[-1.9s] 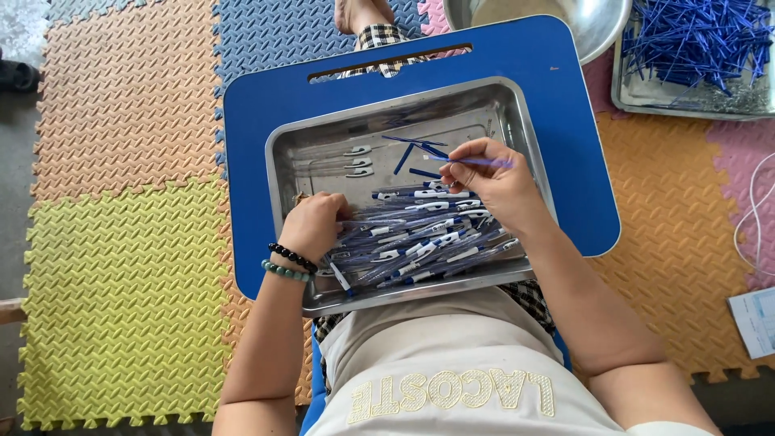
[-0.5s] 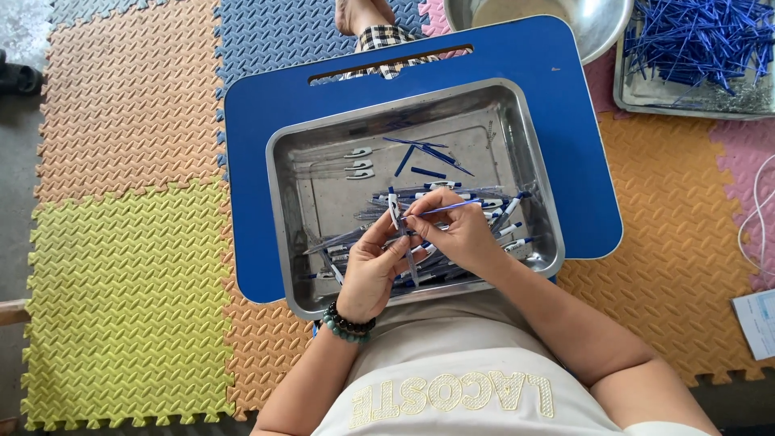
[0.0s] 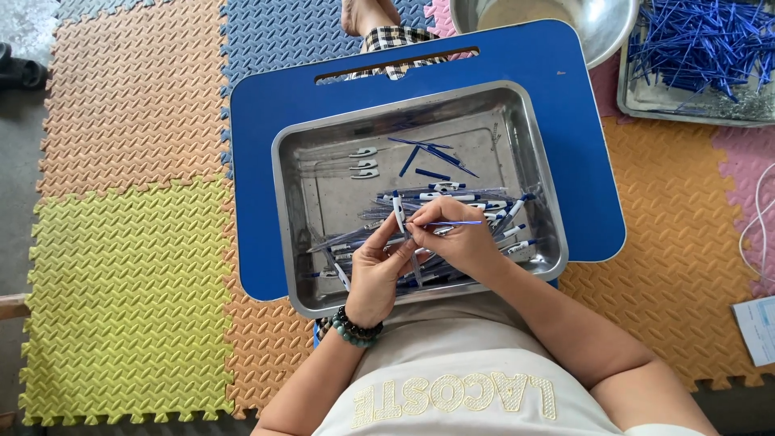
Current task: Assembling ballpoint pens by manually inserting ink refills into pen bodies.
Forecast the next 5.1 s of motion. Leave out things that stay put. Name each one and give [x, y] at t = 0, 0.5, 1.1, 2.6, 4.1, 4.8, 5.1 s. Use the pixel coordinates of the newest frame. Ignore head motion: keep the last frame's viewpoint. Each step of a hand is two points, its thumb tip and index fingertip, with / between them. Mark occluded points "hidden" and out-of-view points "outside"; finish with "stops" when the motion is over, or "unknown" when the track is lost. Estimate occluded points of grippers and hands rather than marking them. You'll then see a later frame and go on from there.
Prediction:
clear pen with white clip: [407, 237] [409, 236] [420, 249] [389, 270] [353, 200] [322, 192] [312, 194]
blue ink refill: [448, 224] [444, 257] [466, 187] hidden hidden hidden hidden
blue ink refill: hidden hidden hidden [426, 196] [415, 220] [422, 210] [423, 210]
left hand: [413, 243]/[397, 210] [419, 244]/[401, 209] [424, 256]/[417, 220] [393, 251]/[395, 244] [366, 203]/[360, 183] [334, 196]/[326, 192] [324, 184]/[323, 186]
right hand: [408, 231]/[417, 225] [408, 237]/[415, 243] [423, 194]/[425, 203] [431, 183]/[423, 197] [414, 223]/[399, 221] [419, 210]/[407, 209] [421, 209]/[406, 205]

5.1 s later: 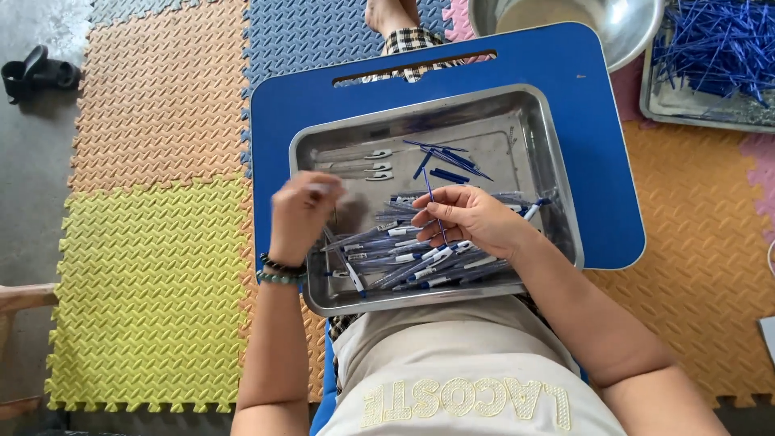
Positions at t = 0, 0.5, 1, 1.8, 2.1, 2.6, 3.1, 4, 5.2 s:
clear pen with white clip: [325, 190] [334, 189] [293, 178] [335, 187] [315, 188] [316, 179] [345, 189] [288, 171] [336, 165]
blue ink refill: [435, 208] [437, 205] [440, 204] [444, 203] [446, 203] [446, 202] [444, 204] [370, 189] hidden
left hand: [337, 180]/[336, 183] [346, 188]/[334, 197] [304, 172]/[306, 172] [347, 190]/[344, 195] [329, 180]/[325, 175] [335, 172]/[329, 169] [348, 194]/[347, 197] [301, 175]/[291, 153] [337, 220]/[339, 219]
right hand: [433, 207]/[418, 203] [435, 204]/[420, 202] [436, 199]/[422, 198] [441, 195]/[427, 199] [443, 195]/[429, 199] [442, 196]/[429, 201] [439, 197]/[426, 203] [383, 193]/[385, 191] [717, 424]/outside

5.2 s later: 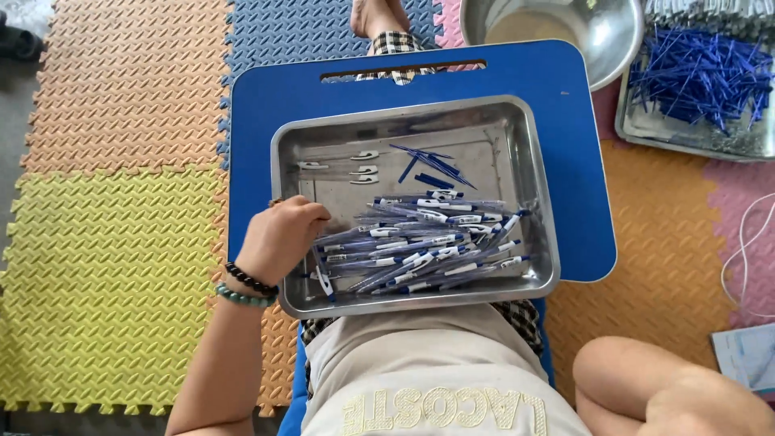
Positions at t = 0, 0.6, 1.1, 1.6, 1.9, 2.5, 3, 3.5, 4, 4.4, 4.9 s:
clear pen with white clip: hidden [343, 236] [402, 212] [394, 211] [393, 212] [393, 205] [405, 209] [412, 215] [412, 213] [417, 218] [423, 226]
blue ink refill: hidden [495, 153] [456, 175] [485, 137] [478, 128] [441, 169] [460, 182] [456, 201] [437, 235] [467, 166] [471, 145]
left hand: [325, 222]/[327, 221] [333, 240]/[345, 231] [394, 206]/[398, 181] [387, 201]/[386, 177] [389, 204]/[385, 180] [385, 201]/[387, 183] [402, 211]/[401, 185] [411, 218]/[406, 189] [411, 219]/[402, 191] [416, 221]/[412, 191] [423, 228]/[423, 201]
right hand: [675, 430]/outside [492, 141]/[477, 181] [422, 180]/[434, 177] [477, 163]/[475, 158] [486, 142]/[488, 137] [453, 184]/[450, 172] [417, 199]/[426, 189] [413, 207]/[422, 200] [413, 215]/[415, 215] [425, 170]/[429, 167] [433, 145]/[430, 154]

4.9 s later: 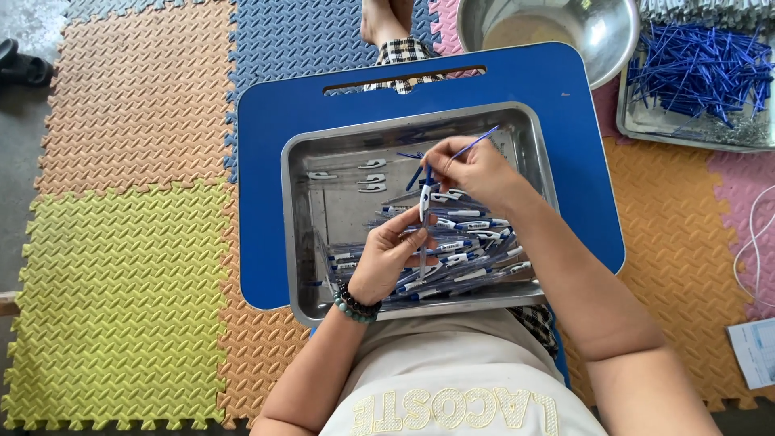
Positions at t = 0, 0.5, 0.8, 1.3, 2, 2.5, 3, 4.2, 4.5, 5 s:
clear pen with white clip: [424, 230] [420, 237] [421, 233] [415, 236] [378, 228] [347, 163] [354, 163] stops
blue ink refill: [467, 148] [476, 129] [459, 157] [463, 157] [458, 158] [487, 138] [464, 166] [452, 179] [448, 195] [442, 215]
blue ink refill: hidden [421, 166] [420, 162] [433, 169] [422, 185] [459, 131] hidden hidden hidden hidden
left hand: [423, 232]/[423, 205] [420, 233]/[420, 209] [416, 230]/[421, 210] [408, 225]/[414, 197] [371, 215]/[382, 205] [338, 168]/[350, 162] [318, 184]/[332, 175] [405, 210]/[394, 180] [413, 228]/[397, 198] [413, 231]/[395, 202]
right hand: [430, 150]/[428, 159] [437, 132]/[445, 132] [419, 168]/[419, 178] [430, 163]/[430, 172] [420, 178]/[417, 178] [458, 142]/[459, 144] [446, 149]/[430, 162] [421, 190]/[425, 183] [415, 212]/[420, 204] [411, 227]/[417, 220]

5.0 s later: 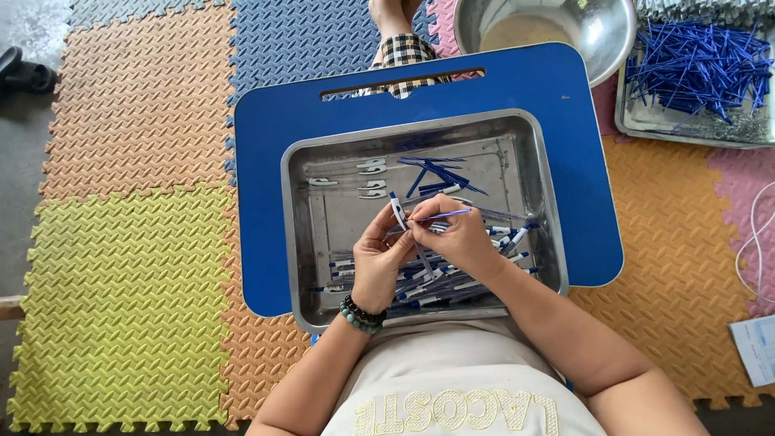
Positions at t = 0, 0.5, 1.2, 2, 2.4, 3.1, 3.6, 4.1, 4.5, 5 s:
clear pen with white clip: [411, 234] [413, 233] [409, 256] [411, 270] [404, 270] [420, 285] [414, 281] [397, 264] [371, 247] [329, 209]
blue ink refill: [441, 216] [433, 228] [436, 160] hidden hidden hidden hidden hidden hidden hidden
blue ink refill: hidden hidden hidden hidden hidden [441, 204] [435, 194] [435, 192] [436, 196] [508, 148]
left hand: [412, 232]/[393, 202] [413, 231]/[390, 202] [426, 240]/[413, 209] [433, 249]/[427, 216] [429, 248]/[426, 216] [427, 260]/[429, 213] [416, 250]/[420, 208] [397, 228]/[411, 217] [369, 214]/[386, 218] [331, 210]/[348, 193]
right hand: [410, 228]/[415, 221] [407, 228]/[410, 225] [433, 180]/[438, 171] [431, 195]/[434, 206] [434, 191]/[427, 198] [479, 150]/[468, 155] [448, 162]/[432, 175] [438, 178]/[432, 195] [443, 179]/[439, 191] [523, 135]/[511, 137]

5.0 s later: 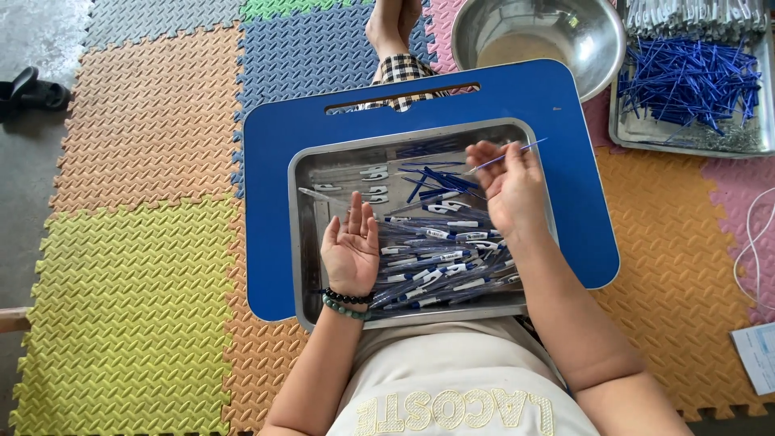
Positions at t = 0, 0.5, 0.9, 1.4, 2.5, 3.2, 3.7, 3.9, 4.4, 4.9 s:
clear pen with white clip: [339, 203] [359, 216] stops
clear pen with white clip: hidden hidden hidden [418, 218] [409, 228] [409, 226] [426, 242] [433, 254] [414, 244] [387, 240]
blue ink refill: [505, 156] [446, 185] [440, 186] [436, 189] [442, 211] [434, 238] [470, 176] [503, 159] [462, 181] [466, 180]
left hand: [335, 217]/[352, 200] [357, 217]/[367, 205] [365, 218]/[350, 203] [418, 231]/[419, 209] [407, 228]/[407, 206] [405, 226]/[406, 205] [424, 241]/[428, 218] [431, 248]/[437, 229] [409, 232]/[412, 215] [382, 225]/[391, 223]
right hand: [520, 143]/[507, 146] [451, 184]/[446, 183] [442, 190]/[445, 181] [437, 179]/[427, 185] [414, 220]/[419, 213] [408, 226]/[410, 224] [431, 185]/[436, 194] [472, 150]/[462, 155] [439, 177]/[424, 182] [440, 176]/[423, 179]

